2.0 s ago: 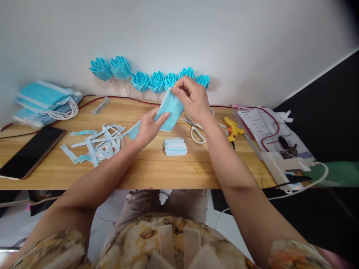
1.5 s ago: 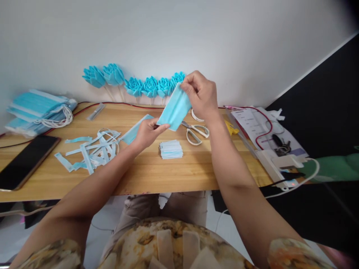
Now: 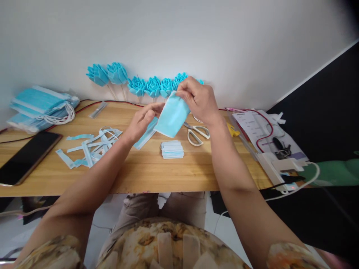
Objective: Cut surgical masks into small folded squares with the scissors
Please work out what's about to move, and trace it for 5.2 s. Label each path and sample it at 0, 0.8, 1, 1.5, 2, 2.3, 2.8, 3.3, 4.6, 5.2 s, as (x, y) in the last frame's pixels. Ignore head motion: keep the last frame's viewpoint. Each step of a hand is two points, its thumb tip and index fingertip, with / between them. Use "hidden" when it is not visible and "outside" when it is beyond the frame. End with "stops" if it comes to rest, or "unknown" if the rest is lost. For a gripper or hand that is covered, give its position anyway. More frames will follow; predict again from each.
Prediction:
trimmed blue surgical mask: (173, 115) (176, 111) (176, 112) (161, 127) (150, 108) (146, 106) (143, 111) (156, 124) (148, 114) (152, 117)
left hand: (158, 113)/(166, 113) (170, 124)/(162, 128) (170, 124)/(163, 128) (165, 117)/(163, 116) (146, 99)/(146, 100) (138, 95)/(140, 98) (134, 95)/(134, 102) (157, 108)/(153, 112) (153, 103)/(147, 109) (157, 107)/(152, 111)
right hand: (174, 91)/(175, 95) (181, 87)/(178, 91) (181, 88)/(178, 91) (153, 109)/(156, 111) (154, 114)/(152, 105) (153, 120)/(154, 119) (143, 130)/(150, 132) (154, 106)/(159, 108) (151, 106)/(160, 118) (152, 104)/(162, 113)

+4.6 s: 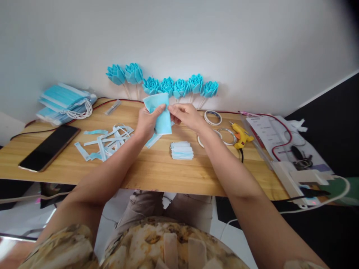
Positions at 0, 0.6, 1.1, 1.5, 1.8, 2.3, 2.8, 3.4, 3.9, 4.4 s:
trimmed blue surgical mask: (161, 114) (165, 116) (160, 113) (157, 111) (170, 127) (181, 111) (186, 111) (171, 129) (159, 108) (158, 111)
left hand: (167, 103)/(161, 109) (171, 107)/(164, 111) (165, 103)/(159, 109) (164, 101)/(157, 106) (180, 117)/(171, 119) (182, 121)/(171, 127) (184, 128)/(171, 130) (178, 119)/(173, 120) (159, 97)/(158, 101) (158, 99)/(156, 104)
right hand: (166, 106)/(173, 118) (167, 104)/(174, 113) (162, 109)/(172, 121) (166, 114)/(172, 121) (166, 108)/(167, 106) (188, 91)/(188, 99) (193, 91)/(192, 96) (165, 114)/(168, 112) (163, 124)/(165, 123) (156, 130)/(163, 132)

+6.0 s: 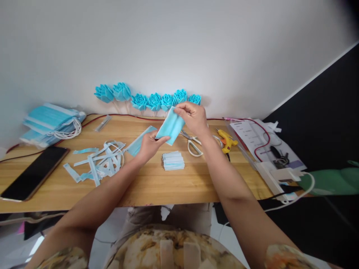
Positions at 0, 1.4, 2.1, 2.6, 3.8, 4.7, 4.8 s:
trimmed blue surgical mask: (171, 126) (171, 128) (147, 124) (138, 126) (157, 136) (161, 133) (157, 138)
right hand: (174, 107)/(174, 112) (171, 113)/(171, 118) (157, 140)/(158, 125) (147, 142)/(156, 147) (155, 117)/(158, 119) (155, 115)/(160, 120) (151, 120)/(157, 124)

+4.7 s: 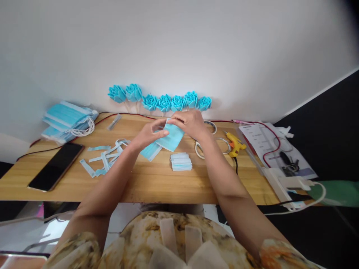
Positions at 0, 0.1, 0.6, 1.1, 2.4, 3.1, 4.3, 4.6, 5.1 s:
trimmed blue surgical mask: (171, 136) (168, 141) (155, 120) (160, 124) (175, 140) (185, 131) (186, 131) (186, 131) (170, 134)
left hand: (172, 135)/(173, 128) (173, 135)/(172, 131) (155, 115)/(156, 116) (160, 119)/(159, 123) (180, 139)/(173, 144) (179, 141)/(174, 142) (173, 134)/(172, 137) (173, 134)/(171, 137) (174, 135)/(173, 129)
right hand: (167, 118)/(171, 123) (162, 123)/(167, 127) (162, 128)/(164, 113) (164, 138)/(169, 141) (178, 128)/(179, 132) (197, 119)/(195, 122) (200, 117)/(197, 121) (199, 117)/(196, 121) (171, 126)/(172, 129)

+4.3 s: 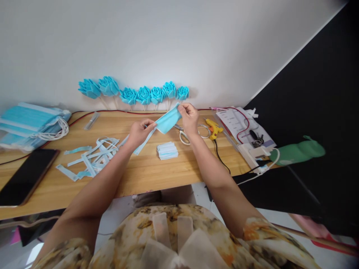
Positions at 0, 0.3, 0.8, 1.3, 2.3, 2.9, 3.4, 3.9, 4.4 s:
trimmed blue surgical mask: (168, 120) (168, 120) (153, 124) (142, 118) (144, 127) (150, 130) (148, 127) (147, 125) (141, 122)
left hand: (156, 124)/(155, 128) (156, 124)/(154, 128) (157, 124)/(155, 119) (143, 112)/(142, 111) (144, 115)/(140, 121) (155, 120)/(153, 121) (152, 117)/(148, 122) (150, 115)/(144, 124) (144, 111)/(139, 120)
right hand: (179, 105)/(177, 109) (178, 105)/(177, 109) (152, 116)/(154, 119) (149, 123)/(149, 110) (145, 129)/(150, 133) (148, 112)/(152, 116) (152, 116)/(156, 127) (146, 128)/(157, 136) (147, 134)/(154, 140)

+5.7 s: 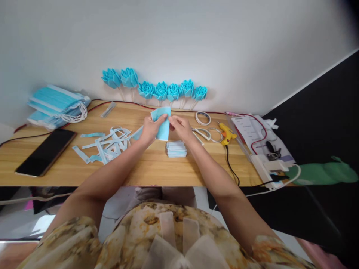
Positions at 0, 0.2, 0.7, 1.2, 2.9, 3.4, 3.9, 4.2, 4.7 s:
trimmed blue surgical mask: (163, 123) (163, 123) (166, 125) (163, 122) (147, 110) (151, 112) (153, 115) (152, 114) (144, 109)
left hand: (169, 114)/(163, 119) (169, 114)/(164, 119) (172, 117)/(168, 119) (169, 115)/(163, 119) (148, 102)/(146, 106) (151, 104)/(150, 107) (156, 106)/(152, 111) (154, 105)/(150, 110) (144, 99)/(142, 104)
right hand: (169, 116)/(170, 127) (167, 118)/(171, 127) (175, 112)/(175, 117) (175, 112)/(172, 122) unknown

